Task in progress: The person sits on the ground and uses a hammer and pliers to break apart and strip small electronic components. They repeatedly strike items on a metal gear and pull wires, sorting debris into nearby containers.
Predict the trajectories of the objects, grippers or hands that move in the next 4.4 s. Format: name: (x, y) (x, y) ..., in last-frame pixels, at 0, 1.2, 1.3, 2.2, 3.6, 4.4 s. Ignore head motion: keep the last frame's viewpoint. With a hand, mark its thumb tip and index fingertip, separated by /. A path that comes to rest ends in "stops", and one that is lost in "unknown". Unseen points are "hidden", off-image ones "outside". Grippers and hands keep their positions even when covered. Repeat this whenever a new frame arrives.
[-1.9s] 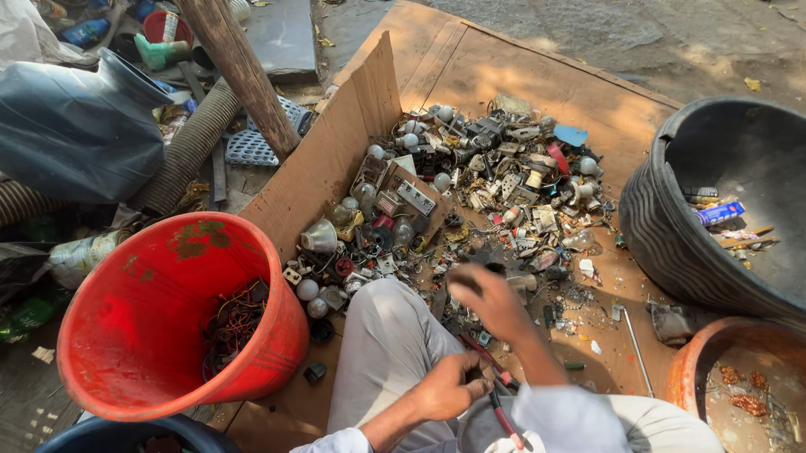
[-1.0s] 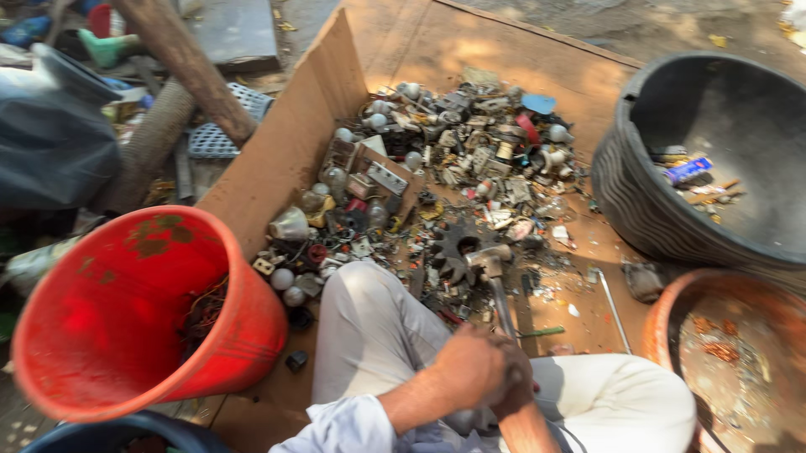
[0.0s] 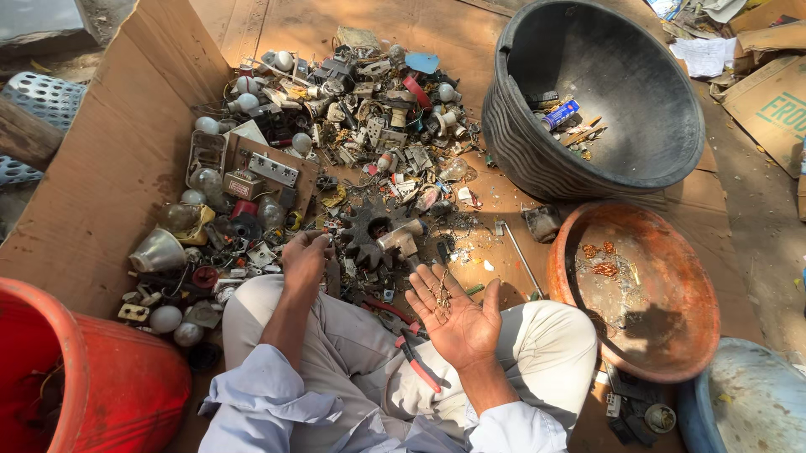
steel hammer: (409, 254) (409, 254) (409, 254) (409, 254) (374, 238) (407, 226)
small white electrical component: hidden hidden hidden (445, 194) (344, 236) (355, 232)
left hand: (326, 235)/(328, 233) (346, 238)/(344, 236) (347, 239)/(343, 237) (355, 232)/(355, 233) (338, 247)/(334, 244) (343, 245)/(339, 244)
right hand: (500, 279)/(436, 267) (624, 236)/(627, 228) (550, 238)/(549, 230) (456, 189)/(459, 178) (376, 252)/(390, 245) (398, 238)/(409, 225)

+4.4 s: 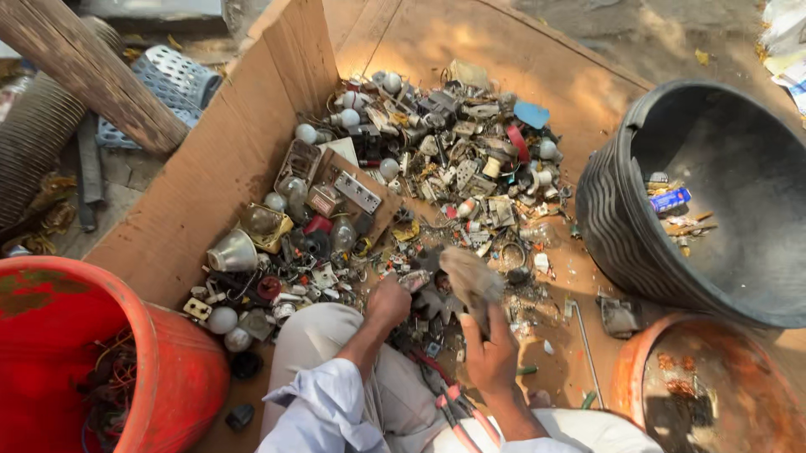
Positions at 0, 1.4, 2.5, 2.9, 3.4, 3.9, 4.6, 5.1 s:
steel hammer: (476, 297) (461, 291) (479, 310) (473, 367) (497, 357) (497, 357) (497, 357) (480, 351)
small white electrical component: (414, 279) (406, 274) (416, 282) (448, 321) (440, 307) (608, 242) hidden hidden
short wire with metal terminal: hidden hidden hidden hidden (511, 340) (482, 354) hidden hidden
left hand: (400, 290)/(396, 287) (403, 293)/(404, 292) (416, 284)/(412, 298) (448, 326)/(450, 324) (431, 310)/(438, 301) (584, 269)/(567, 215) (419, 308)/(419, 306) (419, 307)/(413, 300)
right hand: (469, 315)/(482, 301) (459, 319)/(478, 306) (472, 313)/(471, 323) (482, 326)/(479, 314) (521, 346)/(523, 332) (484, 355)/(486, 340) (476, 325)/(481, 311) (477, 336)/(508, 336)

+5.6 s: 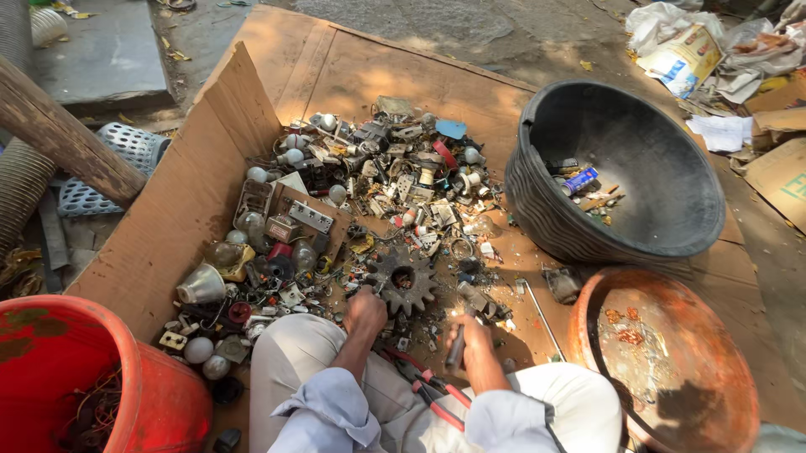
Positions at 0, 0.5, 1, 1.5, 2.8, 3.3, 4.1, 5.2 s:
steel hammer: (465, 325) (407, 295) (413, 292) (420, 290) (449, 290) (425, 285) (412, 293) (410, 294)
left hand: (377, 302)/(374, 299) (378, 306)/(376, 302) (374, 316)/(375, 313) (374, 315)/(375, 314) (365, 319)/(364, 315) (371, 303)/(368, 301) (374, 300)/(373, 300) (368, 320)/(369, 315)
right hand: (456, 311)/(455, 315) (410, 320)/(421, 298) (413, 315)/(425, 298) (414, 305)/(425, 293) (426, 306)/(438, 300) (423, 310)/(443, 289) (414, 316)/(431, 292) (411, 320)/(427, 296)

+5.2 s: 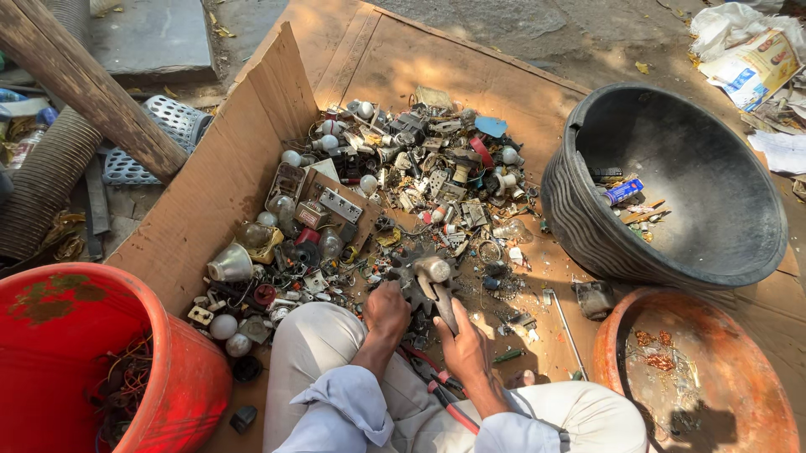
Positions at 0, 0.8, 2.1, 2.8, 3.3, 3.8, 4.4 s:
steel hammer: (441, 294) (447, 291) (459, 306) (495, 296) stops
red-handled pliers: (442, 388) (442, 388) (442, 388) (435, 376) (452, 361) (447, 358) (438, 369)
short wire with metal terminal: hidden hidden hidden (398, 273) (432, 294) (436, 298) (438, 300)
left hand: (391, 313)/(392, 308) (401, 295)/(401, 294) (403, 299)/(406, 290) (394, 271)/(396, 266) (425, 291)/(437, 293) stops
right hand: (436, 319)/(454, 296) (445, 320)/(462, 296) (451, 310)/(450, 307) (439, 401)/(458, 389) (453, 385)/(439, 362) (442, 378)/(437, 353) (439, 397)/(438, 386)

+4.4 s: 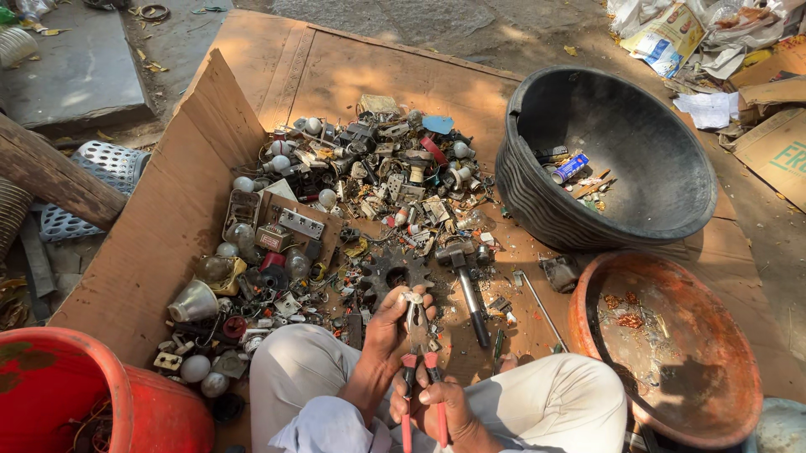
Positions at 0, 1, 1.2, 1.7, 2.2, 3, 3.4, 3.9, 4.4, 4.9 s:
steel hammer: (466, 287) (466, 287) (466, 287) (466, 287) (466, 287) (466, 287) (466, 287) (466, 287) (466, 287) (466, 263)
red-handled pliers: (422, 367) (410, 358) (415, 351) (409, 380) (414, 373) stops
short wire with metal terminal: (413, 299) (386, 314) hidden hidden hidden hidden hidden hidden hidden hidden
white and orange bulb holder: hidden hidden hidden hidden hidden (405, 199) (410, 261) (395, 274) (384, 281) (379, 270)
left hand: (401, 297)/(409, 288) (330, 265)/(343, 260) (344, 267)/(355, 264) (416, 313)/(410, 309) (382, 270)/(382, 269) (364, 256)/(354, 256) (382, 263)/(385, 258) (369, 302)/(372, 299) (363, 312)/(360, 310) (358, 294)/(355, 291)
right hand: (427, 394)/(425, 384) (411, 387)/(406, 364) (422, 385)/(421, 359) (403, 395)/(421, 392) (490, 315)/(482, 311) (409, 212)/(403, 210) (419, 272)/(417, 256) (420, 301)/(431, 281) (430, 340)/(437, 331) (456, 285)/(463, 295)

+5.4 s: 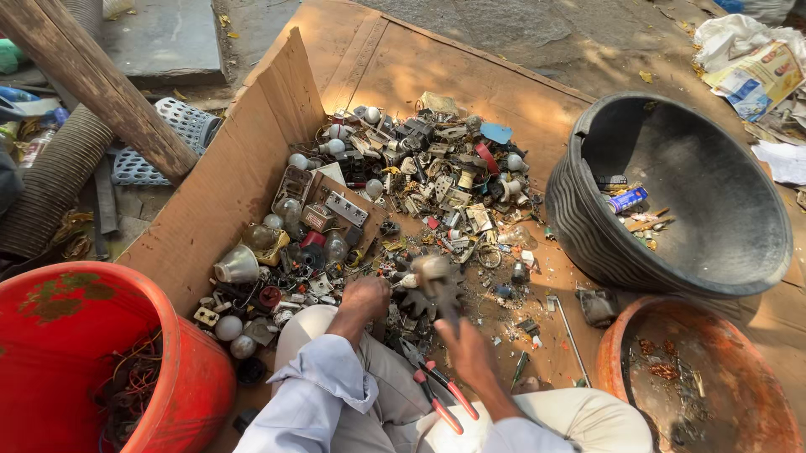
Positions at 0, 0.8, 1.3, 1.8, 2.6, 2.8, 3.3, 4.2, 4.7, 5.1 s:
steel hammer: (441, 294) (456, 292) (435, 290) (475, 290) (474, 335) (469, 340) (475, 327) (475, 327) (463, 335) (492, 322)
white and orange bulb holder: (408, 281) (403, 286) (403, 278) (403, 279) (419, 283) (433, 306) (445, 333) (445, 327) (431, 304) (429, 299)
left hand: (379, 314)/(379, 303) (377, 319)/(375, 304) (378, 301)/(378, 299) (374, 288)/(375, 284) (403, 298)/(415, 305) (414, 319)/(427, 327) (423, 332)/(422, 340) (424, 332)/(424, 331) (417, 311)/(413, 313) (419, 308)/(411, 311)
right hand: (442, 322)/(456, 335) (449, 310)/(456, 323) (437, 319)/(454, 328) (467, 324)/(465, 344) (461, 333)/(460, 348) (467, 325)/(467, 327) (462, 325)/(449, 327) (447, 324)/(442, 330) (466, 327)/(475, 324) (474, 332)/(479, 338)

